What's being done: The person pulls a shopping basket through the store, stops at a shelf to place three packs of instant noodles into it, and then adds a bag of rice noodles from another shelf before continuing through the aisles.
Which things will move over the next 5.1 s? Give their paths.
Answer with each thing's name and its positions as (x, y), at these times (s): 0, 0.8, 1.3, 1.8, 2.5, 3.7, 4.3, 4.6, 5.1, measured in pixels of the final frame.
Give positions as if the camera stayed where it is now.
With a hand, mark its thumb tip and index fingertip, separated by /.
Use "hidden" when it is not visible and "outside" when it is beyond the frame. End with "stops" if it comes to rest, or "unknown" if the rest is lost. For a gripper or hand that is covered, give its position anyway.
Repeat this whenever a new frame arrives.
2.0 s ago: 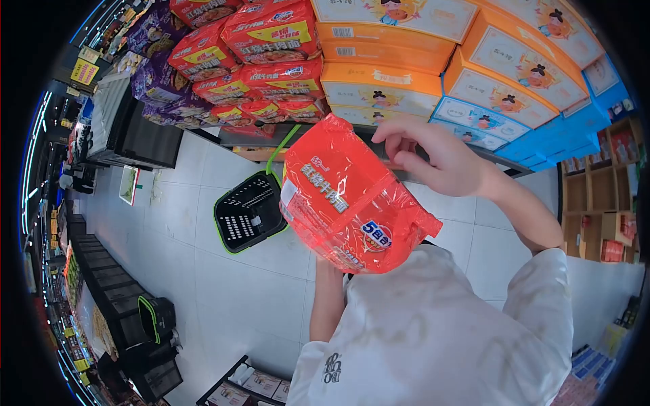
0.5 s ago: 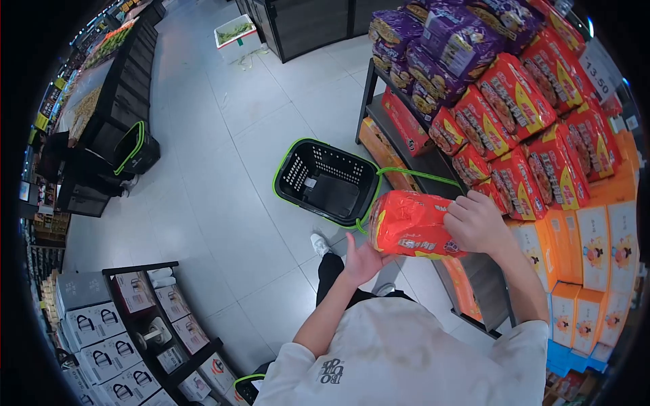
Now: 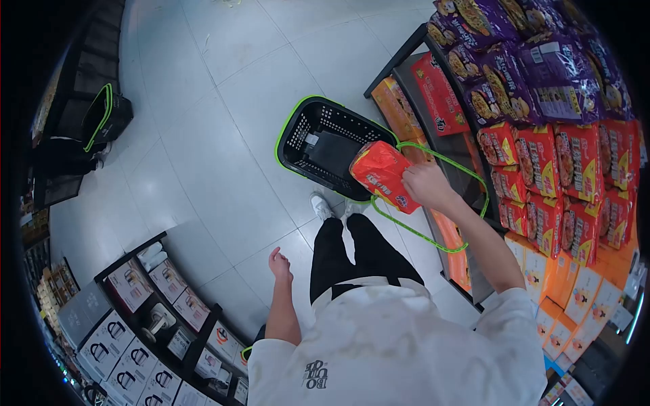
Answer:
red instant noodle multipack: (386, 176) (325, 146) (321, 147) stops
red instant noodle multipack: (581, 231) (581, 231) (581, 231) (581, 231) (581, 231) (581, 231) (584, 229) (588, 238) (604, 286)
left hand: (280, 253)/(280, 248) (324, 302)/(320, 304) (332, 308)/(330, 311) (326, 312)/(324, 312) (268, 266)/(268, 262) (312, 246)/(306, 238) (308, 244)/(308, 237) (304, 251)/(302, 244) (310, 239)/(314, 245)
right hand: (408, 182)/(414, 184) (326, 141)/(329, 144) (321, 145)/(323, 148) (321, 148)/(320, 152) (420, 160)/(416, 156) (602, 253)/(603, 251) (602, 246)/(602, 244) (610, 253)/(611, 252) (623, 307)/(624, 305)

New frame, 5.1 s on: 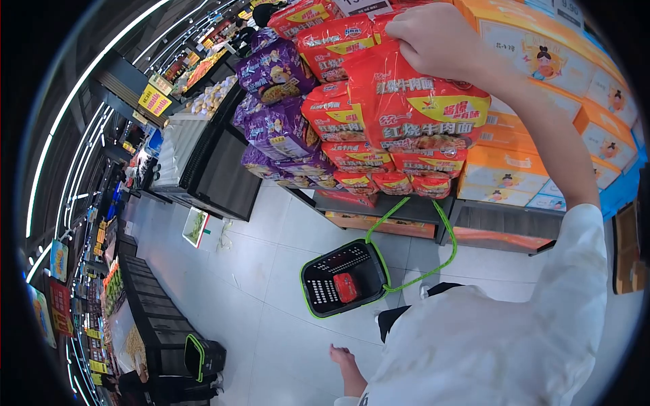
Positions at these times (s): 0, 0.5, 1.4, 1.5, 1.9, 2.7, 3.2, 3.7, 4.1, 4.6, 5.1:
red instant noodle multipack: (418, 101) (370, 216) (378, 256) (372, 266) (343, 281) (331, 283) (330, 289) stops
left hand: (330, 345)/(335, 347) (338, 249)/(359, 224) (339, 275)/(353, 257) (335, 278)/(346, 261) (310, 287)/(315, 276) (326, 388)/(331, 389) (317, 387)/(324, 388) (321, 387)/(323, 387) (317, 377)/(318, 377) (324, 354)/(323, 350) (325, 336)/(319, 332)
right hand: (413, 42)/(418, 39) (357, 158)/(358, 158) (337, 253)/(353, 248) (330, 265)/(345, 260) (296, 276)/(306, 272) (317, 279)/(324, 280) (315, 288)/(321, 288) (316, 289)/(320, 290) (322, 268)/(325, 270) (388, 251)/(390, 252) (410, 209)/(408, 208)

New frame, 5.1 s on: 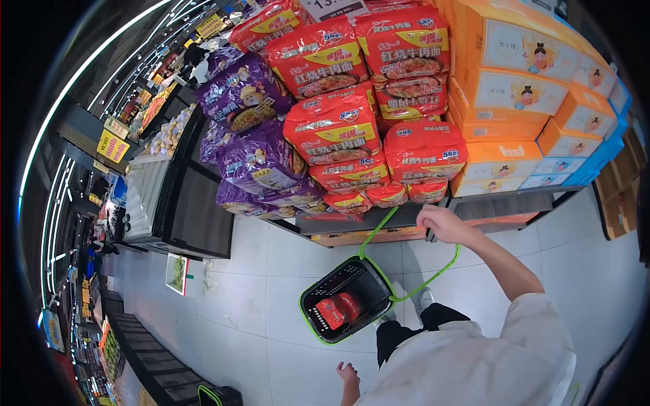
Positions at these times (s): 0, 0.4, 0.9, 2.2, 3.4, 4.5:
red instant noodle multipack: (333, 126) (333, 126) (332, 128) (300, 282) (368, 282) (351, 292)
left hand: (350, 364)/(342, 361) (353, 375)/(351, 374) (331, 372)/(334, 372) (265, 308)/(295, 287) (340, 298)/(353, 291) (313, 370)/(315, 369)
right hand: (425, 224)/(423, 223) (321, 113)/(317, 106) (315, 101)/(314, 97) (245, 297)/(257, 289) (341, 280)/(356, 281) (346, 293)/(351, 294)

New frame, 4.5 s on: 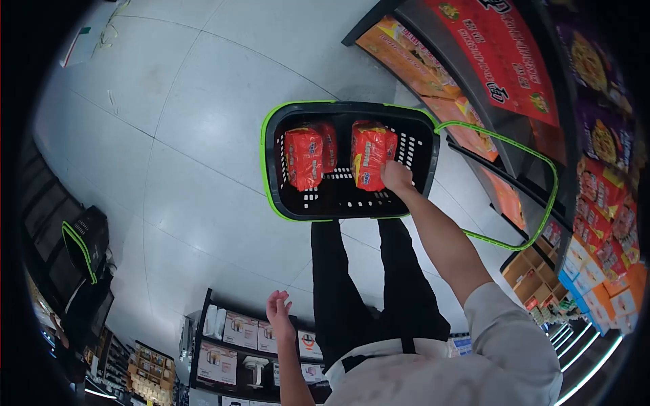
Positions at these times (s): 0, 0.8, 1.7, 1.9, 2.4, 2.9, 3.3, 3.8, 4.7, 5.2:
red instant noodle multipack: (373, 155) (353, 148) (348, 141) stops
red instant noodle multipack: (623, 263) (623, 263) (623, 263) (623, 263) (623, 263) (624, 265) (623, 277) hidden (578, 384) (564, 391)
left hand: (279, 299)/(278, 292) (274, 298)/(275, 293) (332, 319)/(334, 313) (355, 323)/(357, 317) (379, 325)/(376, 320) (359, 330)/(356, 327) (363, 325)/(360, 321) (401, 336)/(391, 318) (574, 385)/(587, 365) (552, 400)/(571, 378)
right hand: (384, 166)/(387, 171) (355, 153)/(356, 154) (522, 244)/(517, 240) (555, 284)/(551, 277) unknown

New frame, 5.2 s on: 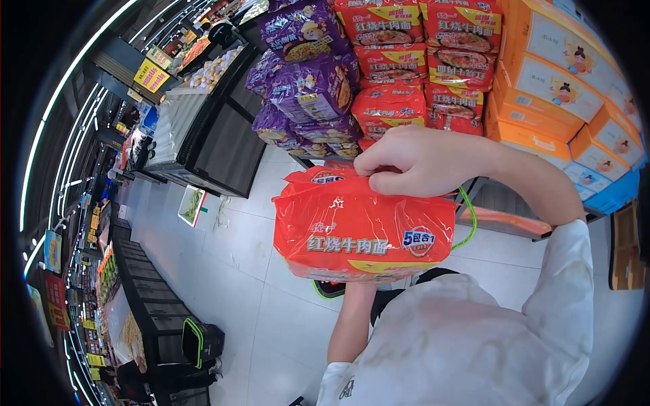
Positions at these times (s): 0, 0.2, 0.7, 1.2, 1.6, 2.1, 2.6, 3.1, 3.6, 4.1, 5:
black shopping basket with green handle: (329, 288) (329, 288) (329, 288) (329, 288) (329, 288) (329, 288) (329, 288) (329, 288) (329, 288) (329, 288) (313, 245)
red instant noodle multipack: (364, 227) (368, 226) (385, 225) (376, 220) (377, 220) (357, 233) (353, 257) (352, 256) (350, 259) (345, 268) (345, 268)
left hand: (338, 237)/(361, 217) (341, 236)/(367, 216) (348, 232)/(374, 213) (343, 228)/(368, 209) (344, 223)/(368, 205) (317, 239)/(336, 224) (327, 272)/(334, 272) (308, 342)/(313, 345) (317, 357)/(317, 356) (308, 342)/(311, 345) (360, 365)/(361, 364)
right hand: (376, 186)/(392, 182) (368, 182)/(382, 176) (337, 166)/(345, 177) (385, 204)/(394, 181) (372, 187)/(392, 188) (343, 199)/(354, 202) (348, 249)/(357, 252) (348, 254)/(355, 256) (344, 257)/(349, 260) (348, 240)/(349, 241) (465, 197)/(466, 208)

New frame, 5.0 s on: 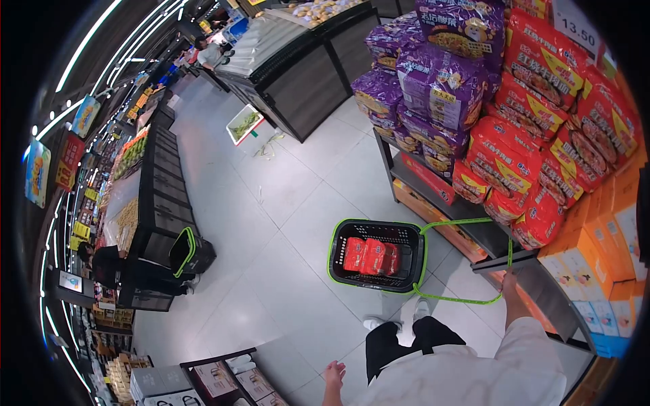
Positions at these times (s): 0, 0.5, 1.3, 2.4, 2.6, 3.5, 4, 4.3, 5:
black shopping basket with green handle: (377, 256) (373, 267) (355, 295) (362, 273) (355, 276) (305, 258) (291, 224) (289, 208) (284, 177)
left hand: (335, 363)/(336, 362) (348, 395)/(350, 392) (374, 404)/(377, 397) (401, 363)/(392, 361) (387, 367)/(382, 364) (284, 352)/(284, 345) (239, 300)/(242, 295) (231, 269)/(237, 266) (224, 212)/(224, 213)
right hand: (510, 266)/(504, 274) (499, 281)/(490, 288) (414, 358)/(410, 359) (453, 294)/(452, 294) (447, 308)/(448, 306) (346, 321)/(348, 325) (296, 293)/(297, 297) (282, 272)/(282, 275) (270, 234)/(272, 236)

